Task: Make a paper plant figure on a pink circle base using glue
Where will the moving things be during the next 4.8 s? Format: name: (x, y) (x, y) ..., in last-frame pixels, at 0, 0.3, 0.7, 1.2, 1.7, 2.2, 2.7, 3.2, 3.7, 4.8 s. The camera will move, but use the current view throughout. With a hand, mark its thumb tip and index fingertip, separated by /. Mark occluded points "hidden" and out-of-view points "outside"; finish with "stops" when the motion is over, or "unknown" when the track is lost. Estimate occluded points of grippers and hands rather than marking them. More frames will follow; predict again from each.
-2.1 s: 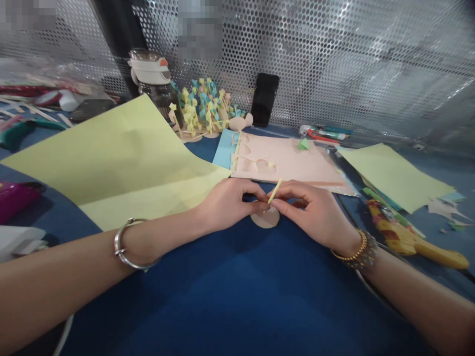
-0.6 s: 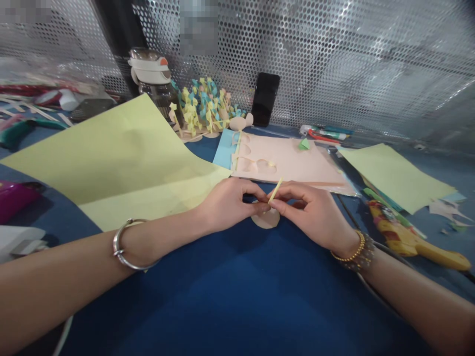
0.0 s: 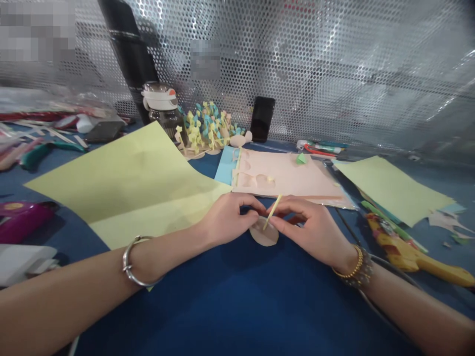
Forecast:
left hand: (252, 213)/(267, 215) (254, 215)/(267, 215) (264, 218)/(271, 218) (272, 223)/(274, 225) (272, 224)/(272, 228) (261, 220)/(271, 220) (256, 217)/(270, 215) (262, 223)/(273, 221) (273, 224)/(278, 226) (271, 225)/(276, 229)
right hand: (271, 219)/(267, 218) (270, 220)/(267, 222) (273, 219)/(266, 218) (273, 218)/(267, 217) (271, 217)/(268, 222) (273, 219)/(267, 220) (284, 217)/(271, 202) (291, 207)/(278, 193) (282, 215)/(273, 210) (276, 216)/(272, 218)

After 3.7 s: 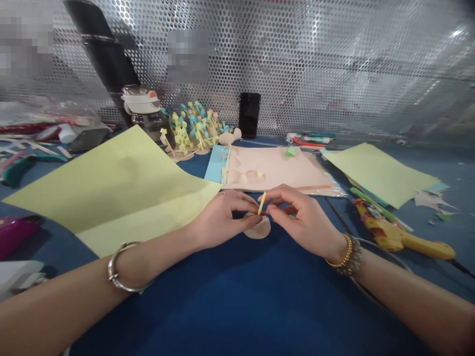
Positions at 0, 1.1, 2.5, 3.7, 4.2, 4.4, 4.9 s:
yellow paper stem on pink circle base: (259, 219) (259, 220) (259, 218) (263, 203) (264, 213) (267, 216) (266, 219)
left hand: (262, 219)/(267, 221) (259, 220)/(265, 223) (237, 207)/(258, 207) (243, 189)/(249, 179) (256, 185)/(260, 180) (272, 197)/(267, 182) (274, 208)/(269, 190)
right hand: (269, 209)/(260, 204) (263, 211)/(260, 213) (261, 213)/(258, 212) (273, 200)/(270, 198) (277, 194)/(270, 181) (277, 196)/(269, 184) (278, 198)/(272, 193)

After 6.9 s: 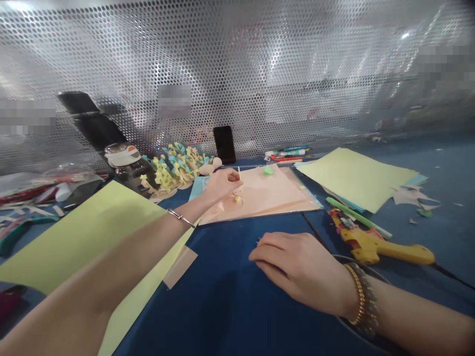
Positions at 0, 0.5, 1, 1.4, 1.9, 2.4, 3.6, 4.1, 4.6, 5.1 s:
large creased yellow paper sheet: (100, 235) (100, 235) (96, 249) (85, 239) (83, 258) (87, 267) (112, 253) stops
pink paper strip: (180, 267) (180, 267) (180, 267) (180, 267) (159, 259) (167, 255) (234, 258) (225, 268) (228, 266) (227, 264)
left hand: (242, 183)/(240, 182) (217, 173)/(214, 163) (184, 253)/(180, 224) (144, 224)/(143, 230) (119, 234)/(116, 240) (121, 239)/(119, 246) (191, 281)/(204, 282) (192, 298)/(204, 295) (197, 285)/(197, 292) (199, 279)/(196, 288)
right hand: (260, 262)/(252, 264) (262, 265)/(253, 267) (260, 265)/(252, 267) (260, 259)/(251, 260) (149, 314)/(172, 281) (186, 276)/(184, 275) (267, 252)/(257, 250) (256, 276)/(251, 274) (251, 273)/(256, 278) (250, 265)/(256, 271)

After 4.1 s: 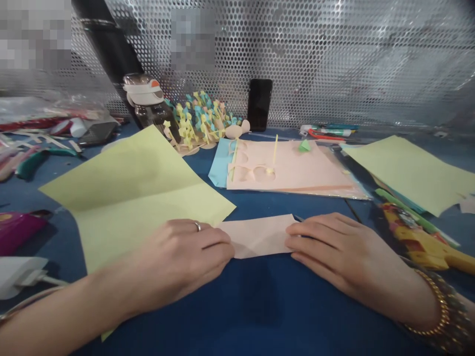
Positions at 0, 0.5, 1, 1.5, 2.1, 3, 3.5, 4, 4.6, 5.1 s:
pink paper strip: (258, 236) (258, 234) (255, 233) (254, 234) (255, 235) (253, 233) (256, 227) (255, 225) (260, 228) (275, 237)
left hand: (224, 259)/(235, 258) (228, 247)/(225, 253) (229, 242)/(224, 249) (224, 240)/(217, 249) (224, 239)/(215, 249) (219, 242)/(241, 233) (217, 250)/(256, 252) (201, 241)/(224, 255) (202, 240)/(213, 254) (260, 249)/(253, 210)
right hand: (300, 253)/(289, 249) (290, 248)/(291, 253) (289, 240)/(291, 247) (286, 238)/(298, 250) (287, 239)/(300, 250) (284, 241)/(280, 236) (289, 242)/(261, 248) (326, 237)/(295, 253) (324, 240)/(311, 252) (320, 219)/(312, 222)

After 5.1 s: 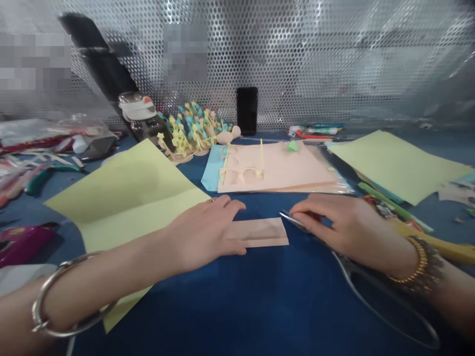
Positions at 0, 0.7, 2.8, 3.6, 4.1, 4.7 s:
pink paper strip: (256, 233) (241, 233) (232, 196) (250, 212) (259, 199) (223, 184)
large silver scissors: (340, 257) (339, 255) (311, 163) (305, 171) (322, 155) (287, 200)
left hand: (247, 246)/(242, 211) (252, 252)/(239, 224) (245, 208)/(249, 202) (258, 231)/(254, 233) (258, 232)/(251, 236) (247, 212)/(246, 214)
right hand: (298, 215)/(293, 218) (298, 216)/(289, 218) (316, 183)/(283, 198) (260, 214)/(276, 203) (274, 192)/(290, 190) (260, 223)/(273, 228)

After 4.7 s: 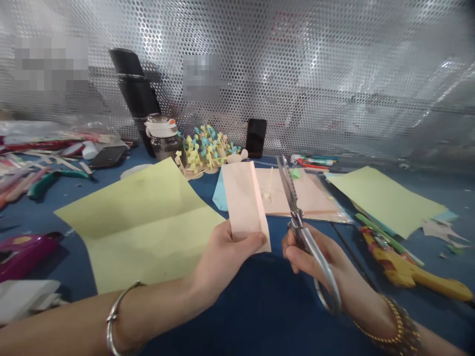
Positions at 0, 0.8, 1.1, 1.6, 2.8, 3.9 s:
pink paper strip: (245, 206) (249, 223) (257, 232) (254, 249) (260, 215) (224, 177)
large silver scissors: (299, 225) (304, 223) (300, 229) (297, 235) (306, 223) (293, 244)
left hand: (268, 235)/(265, 236) (275, 238)/(277, 243) (275, 235)/(283, 247) (256, 205)/(257, 216) (271, 240)/(268, 240) (250, 201)/(247, 197)
right hand: (283, 247)/(292, 252) (278, 256)/(290, 251) (273, 269)/(290, 257) (272, 271)/(288, 265) (289, 247)/(292, 247) (306, 269)/(295, 277)

